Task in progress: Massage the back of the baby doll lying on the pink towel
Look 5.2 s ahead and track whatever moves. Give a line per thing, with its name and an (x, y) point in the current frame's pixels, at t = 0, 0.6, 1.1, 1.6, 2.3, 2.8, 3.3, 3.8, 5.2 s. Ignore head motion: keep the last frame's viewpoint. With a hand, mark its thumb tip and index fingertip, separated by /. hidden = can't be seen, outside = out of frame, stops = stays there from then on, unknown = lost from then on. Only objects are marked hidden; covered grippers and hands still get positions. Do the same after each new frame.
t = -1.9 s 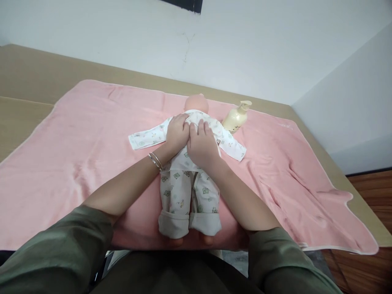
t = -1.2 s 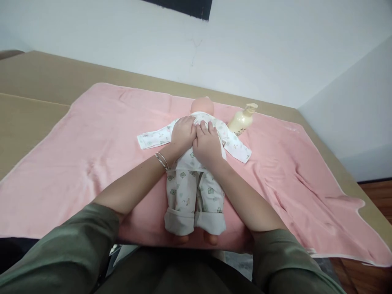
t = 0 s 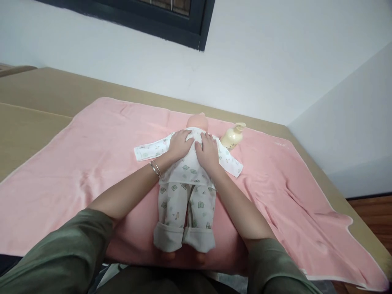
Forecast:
left hand: (191, 137)/(191, 132) (195, 145)/(194, 133) (193, 144)/(191, 134) (191, 139)/(188, 132) (191, 143)/(190, 144) (193, 137)/(188, 140) (189, 138)/(190, 140) (190, 143)/(194, 141) (190, 137)/(190, 131)
right hand: (196, 142)/(199, 133) (199, 139)/(204, 131) (198, 139)/(200, 135) (196, 143)/(197, 142) (197, 139)/(201, 135) (200, 142)/(198, 149) (195, 145)/(197, 135) (196, 140)/(198, 131) (196, 137)/(197, 129)

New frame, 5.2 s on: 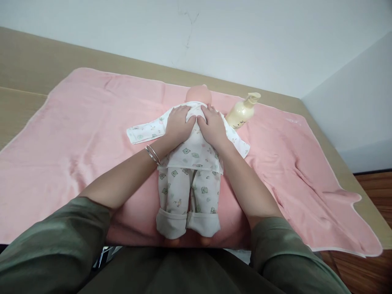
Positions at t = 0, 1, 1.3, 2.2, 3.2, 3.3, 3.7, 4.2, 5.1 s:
left hand: (192, 115)/(192, 109) (192, 117)/(193, 111) (196, 124)/(198, 118) (194, 122)/(197, 114) (190, 115)/(192, 108) (190, 115)/(192, 107) (192, 120)/(195, 120) (190, 115)/(191, 113) (193, 119)/(193, 111)
right hand: (199, 115)/(200, 105) (199, 122)/(204, 110) (203, 118)/(202, 109) (201, 121)/(204, 109) (201, 121)/(204, 109) (201, 121)/(203, 110) (201, 119)/(200, 111) (194, 127)/(199, 114) (201, 120)/(203, 110)

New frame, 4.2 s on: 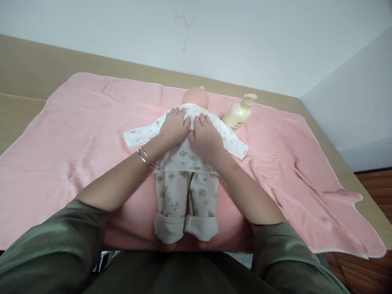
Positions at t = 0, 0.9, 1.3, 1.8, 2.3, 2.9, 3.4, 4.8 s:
left hand: (187, 117)/(188, 115) (190, 121)/(190, 113) (188, 119)/(188, 116) (194, 128)/(190, 116) (188, 117)/(188, 116) (186, 120)/(188, 118) stops
right hand: (191, 129)/(195, 116) (198, 122)/(200, 112) (198, 127)/(199, 128) (204, 116)/(203, 115) (198, 127)/(198, 119) (192, 129)/(197, 115) (197, 118)/(197, 108) (192, 125)/(193, 112)

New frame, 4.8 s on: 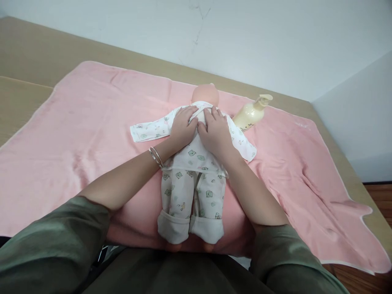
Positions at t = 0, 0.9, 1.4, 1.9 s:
left hand: (194, 117)/(200, 109) (223, 126)/(227, 110) (230, 67)/(246, 82) unknown
right hand: (201, 123)/(203, 109) (231, 105)/(224, 93) (242, 94)/(249, 82) (254, 91)/(243, 97)

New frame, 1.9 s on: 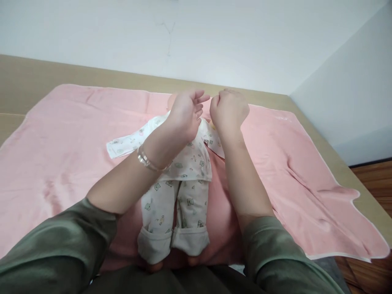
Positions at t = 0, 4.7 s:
right hand: (219, 93)/(213, 100) (89, 194)/(92, 113)

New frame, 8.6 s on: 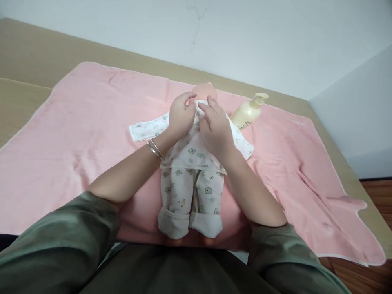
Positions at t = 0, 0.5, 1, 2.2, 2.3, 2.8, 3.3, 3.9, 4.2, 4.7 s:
left hand: (192, 104)/(199, 96) (193, 111)/(200, 106) (191, 113)/(198, 108) (191, 111)/(196, 107) (194, 110)/(194, 105) (194, 113)/(198, 109) (200, 117)/(202, 113) (200, 122)/(199, 114) (195, 112)/(195, 119) (196, 114)/(196, 120)
right hand: (203, 117)/(195, 104) (203, 116)/(206, 105) (203, 116)/(203, 104) (206, 114)/(210, 104) (206, 114)/(212, 105) (199, 123)/(205, 110) (202, 119)/(209, 108) (205, 116)/(210, 106) (203, 120)/(205, 112) (204, 118)/(210, 106)

